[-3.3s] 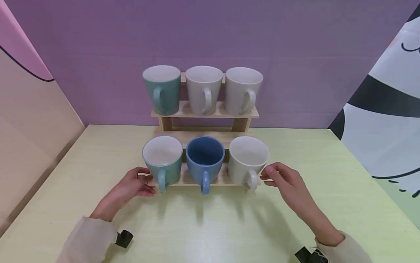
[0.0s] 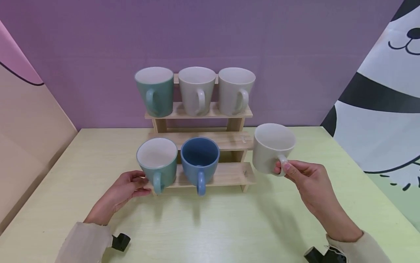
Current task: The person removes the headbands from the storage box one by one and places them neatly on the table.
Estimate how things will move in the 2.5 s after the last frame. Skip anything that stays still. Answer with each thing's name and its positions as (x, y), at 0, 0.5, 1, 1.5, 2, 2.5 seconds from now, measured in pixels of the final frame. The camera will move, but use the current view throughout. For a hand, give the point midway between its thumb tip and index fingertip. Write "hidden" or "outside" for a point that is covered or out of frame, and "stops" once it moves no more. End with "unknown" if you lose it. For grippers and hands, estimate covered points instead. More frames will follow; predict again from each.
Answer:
white ceramic mug: (273, 148) (278, 141) (276, 131) (275, 127) (269, 127) (268, 128)
right hand: (285, 164) (287, 151) (284, 140) (283, 134) (280, 132) (279, 133)

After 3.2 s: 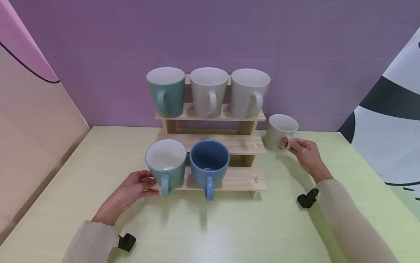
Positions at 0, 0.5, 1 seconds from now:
right hand: (292, 139) (295, 139) (297, 128)

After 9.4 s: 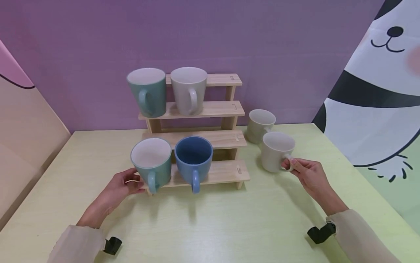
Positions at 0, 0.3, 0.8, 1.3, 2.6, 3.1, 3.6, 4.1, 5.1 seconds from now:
right hand: (292, 159) (292, 162) (293, 163) (296, 161) (275, 150) (255, 157) (234, 166) (220, 160) (206, 154)

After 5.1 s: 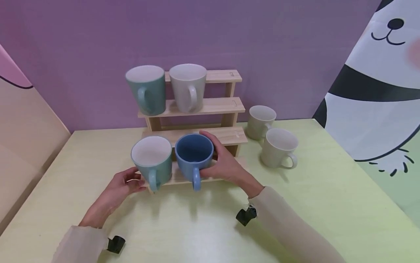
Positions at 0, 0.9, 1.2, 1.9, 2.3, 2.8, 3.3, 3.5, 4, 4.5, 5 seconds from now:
blue ceramic mug: (194, 158) (207, 153) (220, 150) (249, 153) (263, 157) (283, 160) (308, 159) (315, 158) (327, 156) (324, 143) (312, 129)
right hand: (207, 151) (219, 148) (232, 145) (258, 146) (271, 149) (291, 152) (316, 153) (323, 153) (335, 150) (331, 137) (319, 126)

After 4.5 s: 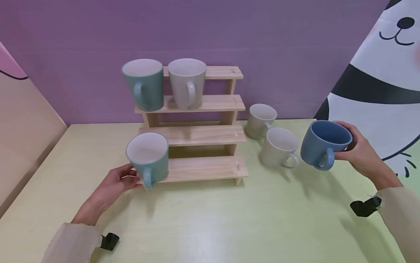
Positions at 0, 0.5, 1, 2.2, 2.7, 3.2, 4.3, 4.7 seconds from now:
blue ceramic mug: (325, 145) (313, 130) (301, 124) (291, 121) stops
right hand: (333, 138) (320, 127) (308, 122) (301, 121) (312, 115) (315, 106) (272, 123) (250, 131)

